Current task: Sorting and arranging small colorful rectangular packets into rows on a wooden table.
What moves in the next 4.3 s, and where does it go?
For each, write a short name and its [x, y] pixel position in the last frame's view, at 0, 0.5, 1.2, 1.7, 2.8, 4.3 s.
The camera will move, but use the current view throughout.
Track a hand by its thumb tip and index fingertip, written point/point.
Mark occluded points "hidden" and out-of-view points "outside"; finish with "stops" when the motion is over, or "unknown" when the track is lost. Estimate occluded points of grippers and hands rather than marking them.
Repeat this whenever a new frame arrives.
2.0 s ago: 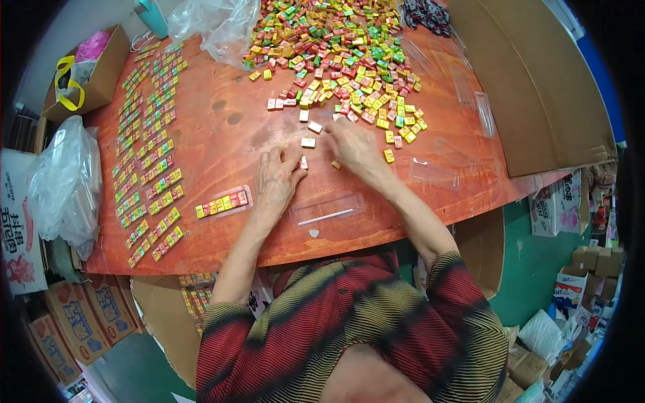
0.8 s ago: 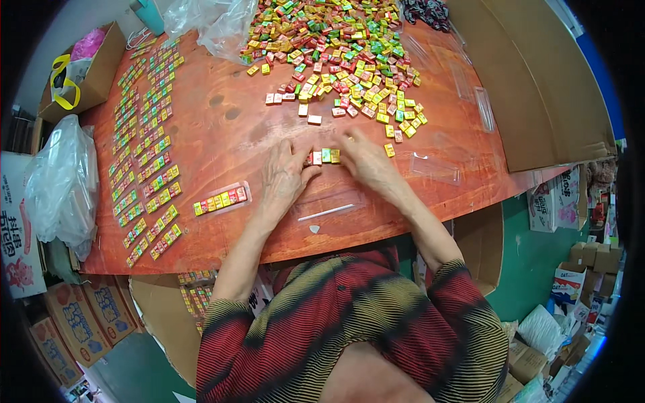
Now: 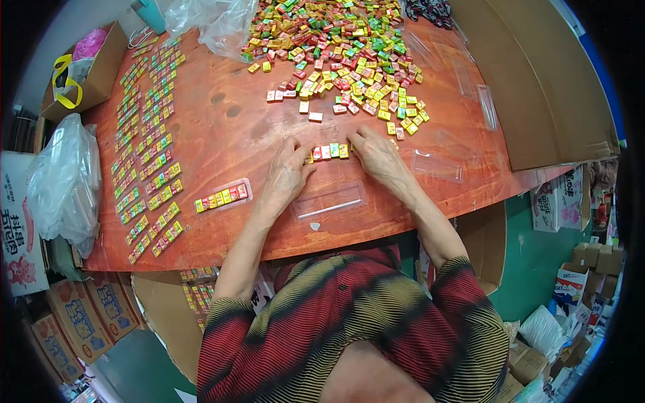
clear plastic tray: [329, 200] [329, 200] [323, 205] [261, 229] [212, 206] [212, 206]
clear plastic tray: [437, 166] [437, 166] [437, 166] [437, 166] [358, 180] [297, 191]
row of colorful packets: [326, 152] [327, 152] [326, 204] [261, 229] [212, 206] [212, 206]
left hand: [314, 170]/[314, 146] [319, 165]/[323, 145] [325, 231]/[317, 203] [303, 236]/[282, 207] [351, 221]/[349, 187] [300, 209]/[299, 193]
right hand: [358, 151]/[353, 140] [341, 165]/[336, 147] [351, 229]/[350, 199] [302, 238]/[282, 215] [391, 154]/[397, 140] [377, 188]/[377, 173]

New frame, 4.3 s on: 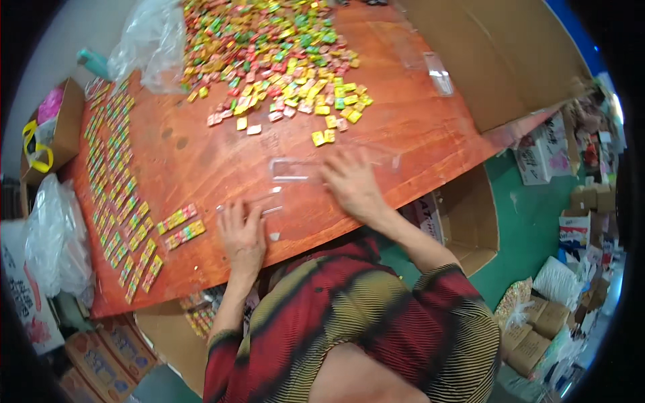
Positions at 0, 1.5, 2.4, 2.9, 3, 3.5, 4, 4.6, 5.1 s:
clear plastic tray: [252, 207] [236, 212] [239, 211] [240, 212] [243, 210] [251, 218] stops
clear plastic tray: [300, 168] [307, 186] [312, 189] [315, 184] [317, 184] stops
clear plastic tray: [438, 74] [379, 154] [387, 149] [392, 139] stops
row of colorful packets: hidden hidden hidden hidden hidden hidden [252, 142] [243, 152] [235, 160]
left hand: [264, 222]/[258, 207] [287, 215]/[274, 184] [300, 209]/[291, 181] [282, 218]/[268, 189] [281, 218]/[269, 191] [228, 124]/[216, 106] [255, 161]/[243, 136] [253, 164]/[246, 151] [243, 170]/[231, 154]
right hand: [334, 184]/[330, 170] [355, 181]/[350, 160] [375, 169]/[372, 146] [337, 196]/[317, 183] [344, 194]/[320, 184] [251, 123]/[234, 108] [293, 127]/[284, 121] [265, 128]/[264, 125] [257, 136]/[254, 132]

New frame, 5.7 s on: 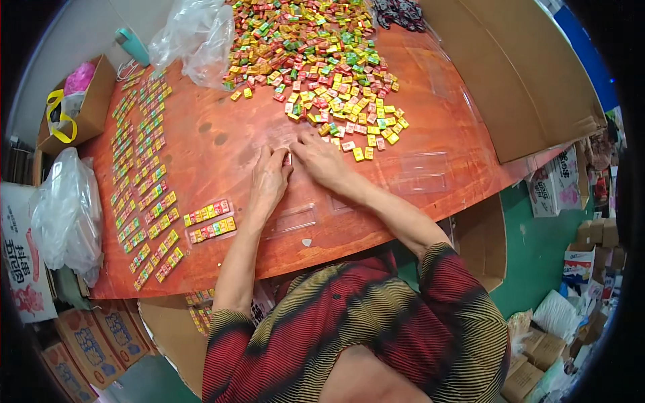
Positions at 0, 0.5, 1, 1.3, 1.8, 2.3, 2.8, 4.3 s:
row of colorful packets: [288, 158] [307, 169] [316, 171] [325, 168] [325, 168] [327, 167] [333, 167] [292, 217]
left hand: [292, 168]/[288, 153] [310, 180]/[307, 163] [316, 181]/[317, 161] [325, 182]/[327, 160] [323, 181]/[325, 160] [325, 183]/[325, 160] [324, 179]/[325, 159] [290, 230]/[284, 209]
right hand: [305, 153]/[300, 147] [351, 160]/[343, 152] [351, 170]/[350, 164] [337, 173]/[347, 167] [335, 139]/[342, 129] [367, 159]/[370, 148] [351, 171]/[356, 154] [315, 216]/[311, 205]

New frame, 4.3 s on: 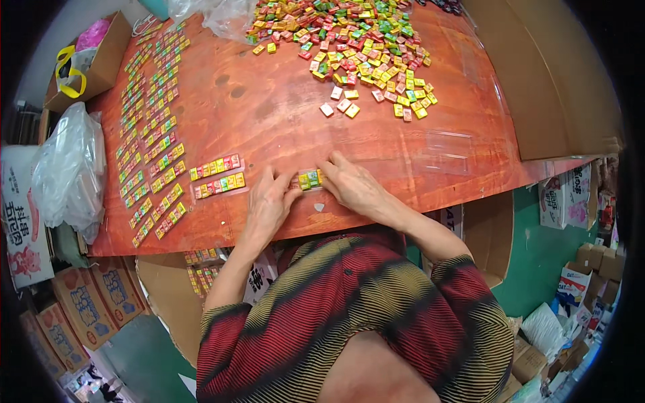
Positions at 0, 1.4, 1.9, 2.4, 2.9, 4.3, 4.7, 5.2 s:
row of colorful packets: [306, 180] [295, 185] [298, 183] [301, 186] [293, 187] stops
row of colorful packets: hidden hidden hidden hidden [342, 130] [301, 125] [309, 124] [309, 124]
left hand: [302, 194]/[298, 171] [305, 201]/[302, 177] [301, 200]/[294, 181] [304, 200]/[296, 182] [342, 144]/[333, 120] [305, 142]/[301, 124] [310, 136]/[306, 118] [305, 137]/[303, 119]
right hand: [330, 182]/[328, 170] [326, 192]/[325, 183] [321, 189]/[323, 182] [328, 121]/[324, 101] [362, 85]/[355, 77] [311, 119]/[309, 115] [335, 116]/[334, 104] [355, 103]/[354, 99]

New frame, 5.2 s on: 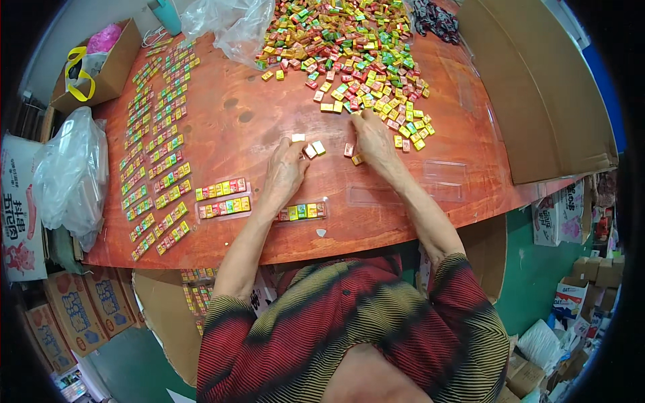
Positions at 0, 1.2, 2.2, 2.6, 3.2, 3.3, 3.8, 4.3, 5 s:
row of colorful packets: [311, 151] [287, 153] [278, 163] [278, 163] [313, 151] [314, 151] [309, 151] [297, 156] [299, 154]
left hand: [307, 163]/[306, 145] [290, 163]/[285, 144] [278, 172]/[276, 156] [279, 173]/[277, 154] [315, 164]/[309, 144] [314, 164]/[309, 142] [302, 165]/[298, 148] [295, 166]/[292, 151] [303, 168]/[297, 145]
right hand: [356, 132]/[355, 127] [314, 153]/[309, 142] [308, 154]/[304, 148] [314, 153]/[318, 144] [333, 154]/[335, 145] [343, 152]/[346, 139] [370, 153]/[372, 136] [308, 160]/[311, 149] [312, 158]/[309, 143]

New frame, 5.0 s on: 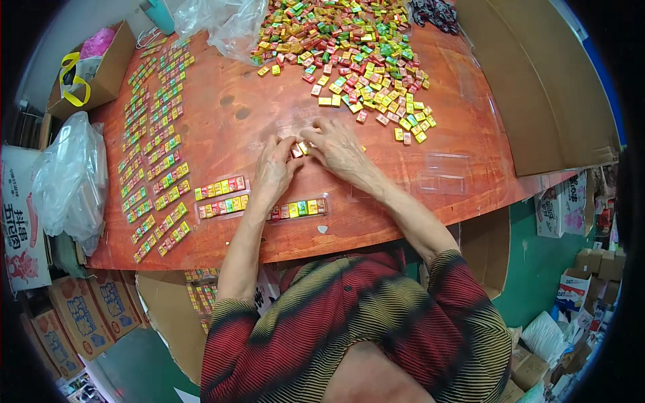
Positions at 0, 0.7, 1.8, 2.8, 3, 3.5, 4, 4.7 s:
row of colorful packets: [299, 149] [310, 146] [290, 155] [306, 149] [319, 150] [343, 152] [332, 152] [334, 151]
left hand: [304, 163]/[297, 141] [303, 162]/[299, 141] [286, 165]/[282, 152] [304, 163]/[298, 138] [315, 162]/[312, 140] [332, 161]/[331, 139] [324, 163]/[324, 143] [330, 166]/[331, 141]
right hand: [312, 153]/[309, 138] [369, 135]/[369, 117] [296, 160]/[284, 137] [324, 154]/[318, 137] [334, 159]/[332, 146] [355, 127]/[362, 119] [340, 140]/[337, 120] [343, 164]/[339, 141]

